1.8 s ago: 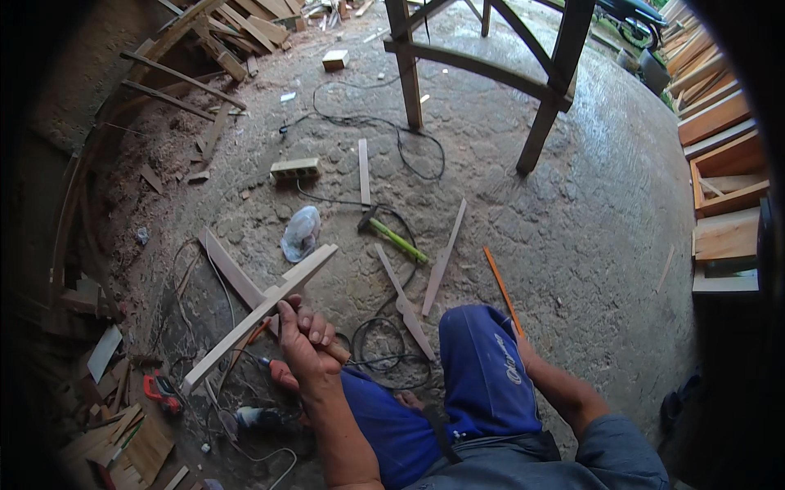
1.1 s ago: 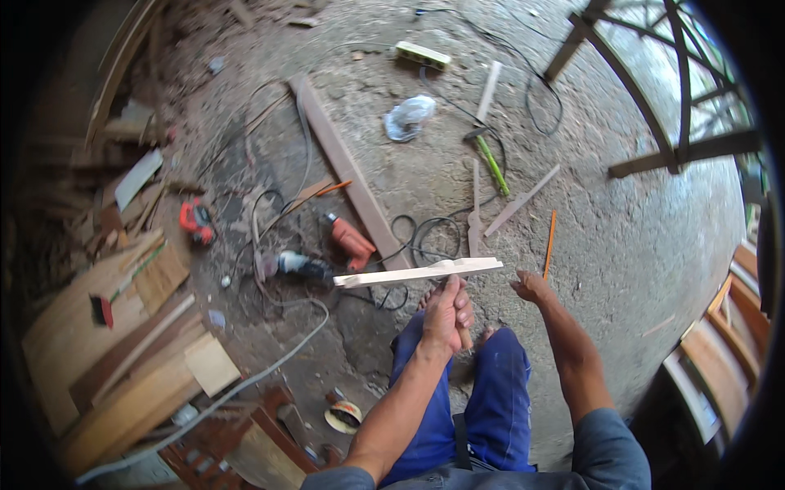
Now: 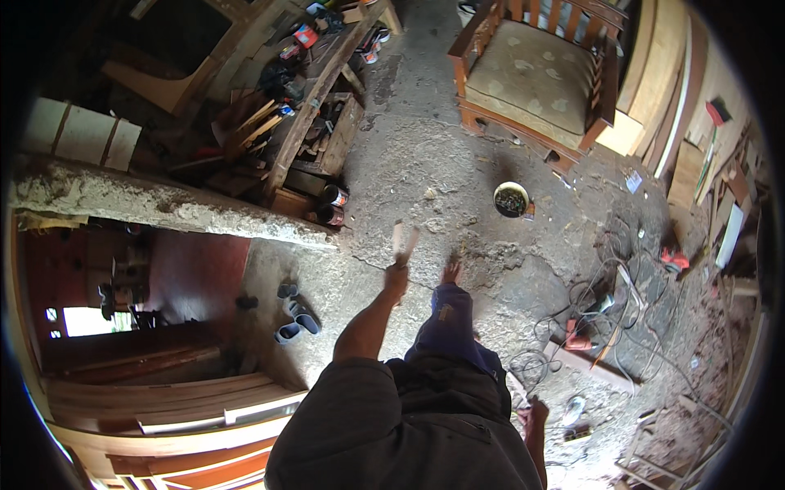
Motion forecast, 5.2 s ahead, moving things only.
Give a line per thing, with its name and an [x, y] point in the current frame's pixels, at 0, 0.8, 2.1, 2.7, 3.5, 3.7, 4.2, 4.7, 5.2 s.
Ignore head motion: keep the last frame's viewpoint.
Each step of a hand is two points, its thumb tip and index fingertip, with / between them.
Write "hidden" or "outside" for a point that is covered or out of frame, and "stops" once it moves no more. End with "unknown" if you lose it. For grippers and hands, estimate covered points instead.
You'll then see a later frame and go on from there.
pale wooden slat assembly with dowel handle: [404, 240] [390, 215] [463, 283] [578, 371] [673, 425] [688, 413] [685, 386] [673, 419] [703, 411]
left hand: [407, 264]/[408, 271] [398, 227]/[394, 235] [444, 300]/[435, 294] [564, 379]/[559, 378] [672, 427]/[666, 434] [685, 416]/[679, 422] [683, 387]/[676, 396] [670, 418]/[664, 430] [705, 408]/[701, 415]
right hand: [531, 397]/[526, 402] [509, 323]/[504, 326] [434, 401]/[431, 396] [418, 416]/[417, 411] [521, 474]/[517, 469] [536, 472]/[530, 468] outside outside outside

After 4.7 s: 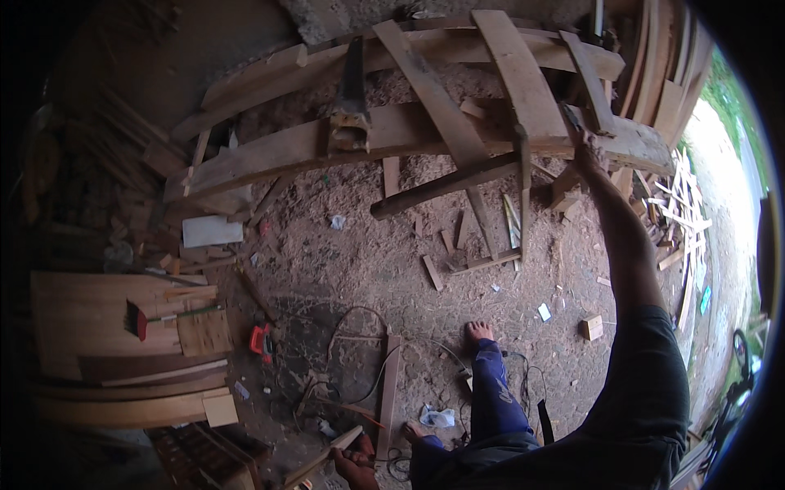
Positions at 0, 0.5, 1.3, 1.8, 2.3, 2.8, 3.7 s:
pale wooden slat assembly with dowel handle: [328, 452] [283, 425] outside outside outside outside outside
dark pliers with reddish handles: [574, 125] [568, 196] outside outside outside outside outside
left hand: [332, 449]/[344, 459] [280, 414]/[290, 421] outside outside outside outside outside
right hand: [582, 157]/[585, 134] [574, 210]/[571, 214] outside outside outside outside outside/[362, 489]

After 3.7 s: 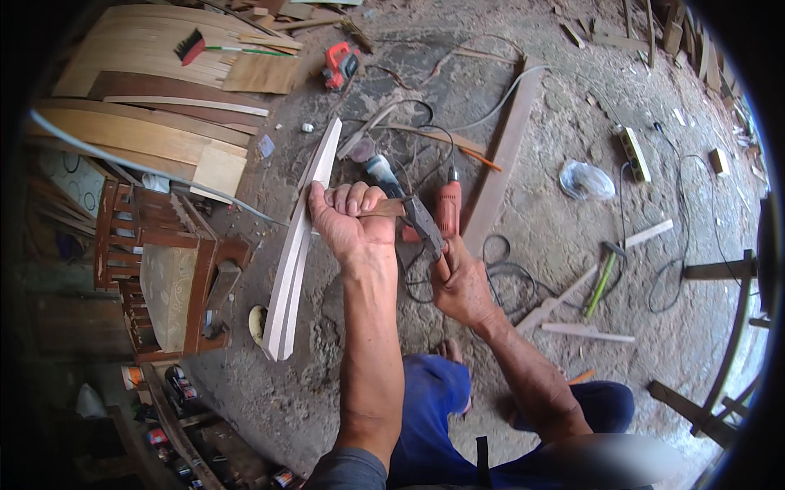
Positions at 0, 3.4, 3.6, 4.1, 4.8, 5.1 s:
pale wooden slat assembly with dowel handle: [305, 214] [505, 170] [378, 162] [352, 188] [338, 191] [353, 195]
dark pliers with reddish handles: [429, 235] [513, 279] [513, 253] [477, 217] [464, 199] [472, 209]
left hand: [315, 176]/[331, 204] [529, 191]/[547, 194] [410, 143]/[441, 137] [372, 145]/[406, 138] [351, 151]/[383, 153] [365, 149]/[398, 152]
right hand: [433, 265]/[435, 252] [523, 303]/[521, 293] [505, 292]/[490, 271] [460, 254]/[456, 248] [469, 224]/[446, 226] [458, 244]/[446, 223]

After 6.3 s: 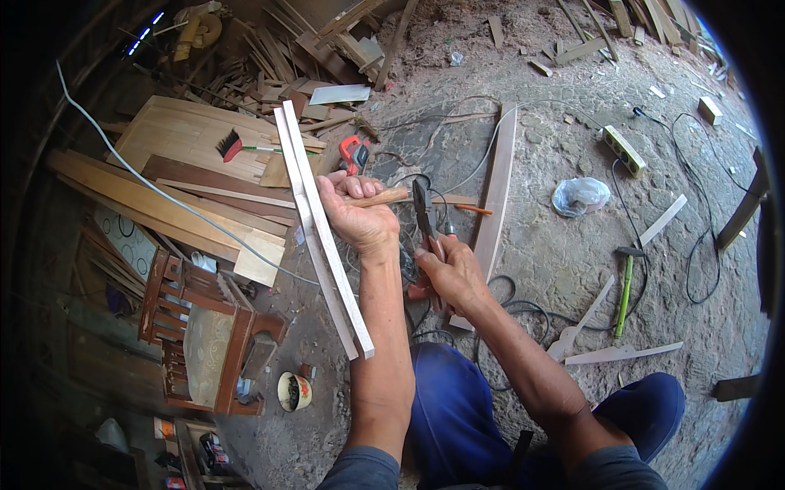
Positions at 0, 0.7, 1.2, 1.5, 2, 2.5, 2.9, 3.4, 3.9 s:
pale wooden slat assembly with dowel handle: [313, 214] [318, 211] [319, 210] [320, 211] [321, 215] [371, 197] [351, 170] [344, 173] [341, 175]
dark pliers with reddish handles: [424, 222] [422, 223] [423, 223] [421, 224] [424, 213] [462, 179] [460, 199] stops
left hand: [313, 180]/[342, 182] [323, 176]/[347, 175] [320, 176]/[348, 177] [323, 176]/[348, 175] [323, 182]/[343, 172] [387, 173]/[417, 169] [375, 163]/[386, 156] [382, 164]/[381, 162] [380, 164]/[379, 163]
right hand: [421, 252]/[425, 255] [418, 251]/[425, 260] [420, 252]/[428, 261] [418, 252]/[426, 257] [422, 248]/[430, 213] [467, 208]/[471, 203] [456, 230]/[456, 235] [449, 237]/[446, 233] [453, 232]/[457, 204]

